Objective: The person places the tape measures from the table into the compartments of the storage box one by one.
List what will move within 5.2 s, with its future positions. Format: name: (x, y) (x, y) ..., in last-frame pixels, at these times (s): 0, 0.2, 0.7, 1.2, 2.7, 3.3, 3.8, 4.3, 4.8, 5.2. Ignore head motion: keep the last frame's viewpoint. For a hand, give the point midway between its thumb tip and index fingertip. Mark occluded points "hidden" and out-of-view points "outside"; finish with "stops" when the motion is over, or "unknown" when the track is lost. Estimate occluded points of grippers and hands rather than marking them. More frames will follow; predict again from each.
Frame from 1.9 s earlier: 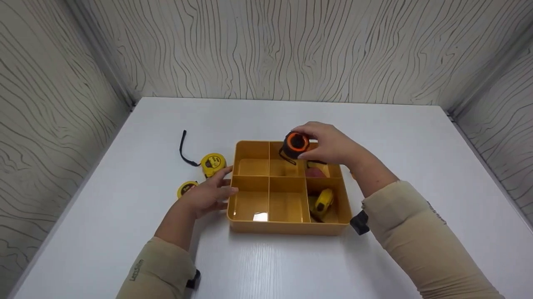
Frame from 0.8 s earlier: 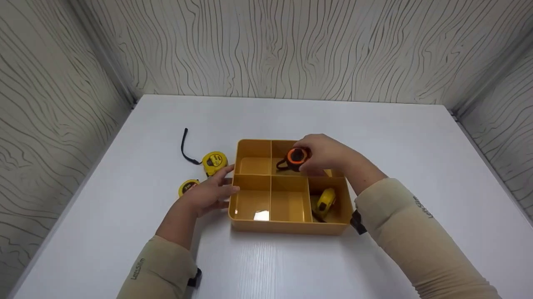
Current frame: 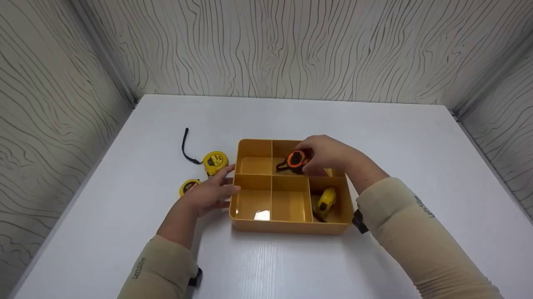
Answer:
black and orange tape measure: (297, 160) (288, 167) stops
orange-yellow tape measure: hidden hidden hidden (363, 172) (363, 172) (367, 171) (366, 171) (370, 165) (377, 152) (377, 145)
right hand: (305, 169) (306, 167) (310, 164) (317, 161) (376, 166) (373, 176) (371, 178) (376, 172) (383, 158) (383, 152)

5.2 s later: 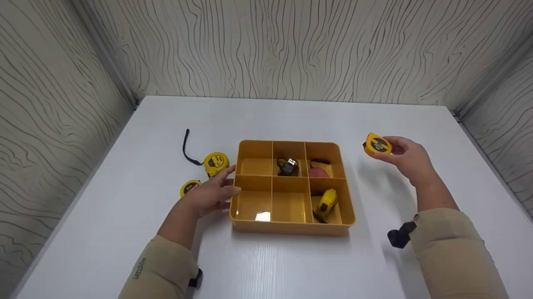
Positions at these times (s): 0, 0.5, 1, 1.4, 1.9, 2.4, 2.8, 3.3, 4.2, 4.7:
orange-yellow tape measure: (377, 146) (367, 146) (346, 148) (328, 156) (309, 171) (298, 189) (299, 193) (300, 192) (288, 207) (288, 207)
right hand: (384, 153) (372, 153) (351, 156) (333, 165) (315, 180) (304, 198) (305, 201) (305, 201) (306, 198) (308, 192)

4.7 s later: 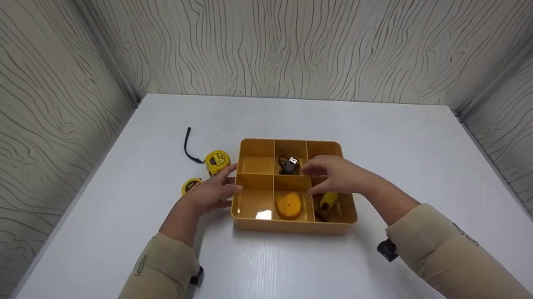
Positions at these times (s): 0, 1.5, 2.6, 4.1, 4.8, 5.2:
right hand: (310, 191) (348, 173) (344, 179) stops

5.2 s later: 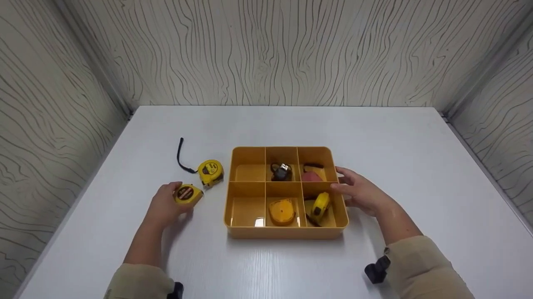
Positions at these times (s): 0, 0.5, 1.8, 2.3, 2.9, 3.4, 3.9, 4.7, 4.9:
yellow tape measure with dark label: (187, 195) (194, 188) (214, 163) (226, 159) (234, 160) (235, 168) (237, 169) (248, 176) (248, 176)
left hand: (195, 200) (201, 193) (221, 170) (231, 167) (238, 166) (240, 174) stops

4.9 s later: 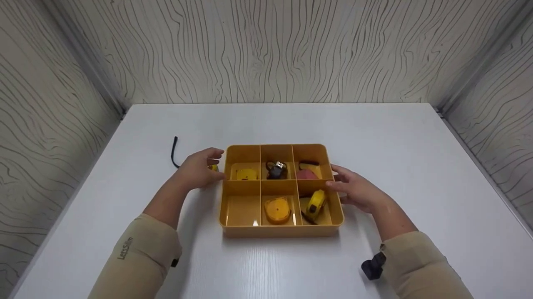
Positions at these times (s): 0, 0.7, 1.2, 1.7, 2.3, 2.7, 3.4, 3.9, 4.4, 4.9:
yellow tape measure with black strap: (211, 169) (211, 169) (211, 169) (211, 169) (211, 169) (203, 169) (204, 168) (203, 169) (204, 165) (204, 148)
left hand: (233, 171) (229, 167) (226, 166) (214, 165) (209, 169) (212, 174) (212, 178) (211, 179) (211, 173) (212, 157)

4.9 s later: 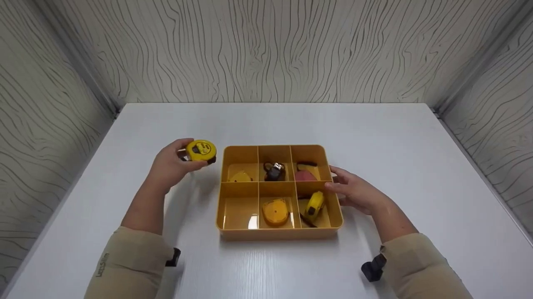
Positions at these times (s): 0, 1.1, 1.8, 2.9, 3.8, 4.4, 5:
yellow tape measure with black strap: (202, 152) (217, 133) (235, 147) (242, 184) (243, 199) (236, 210) (236, 210)
left hand: (208, 158) (222, 139) (241, 154) (249, 191) (250, 206) (245, 203) (244, 194)

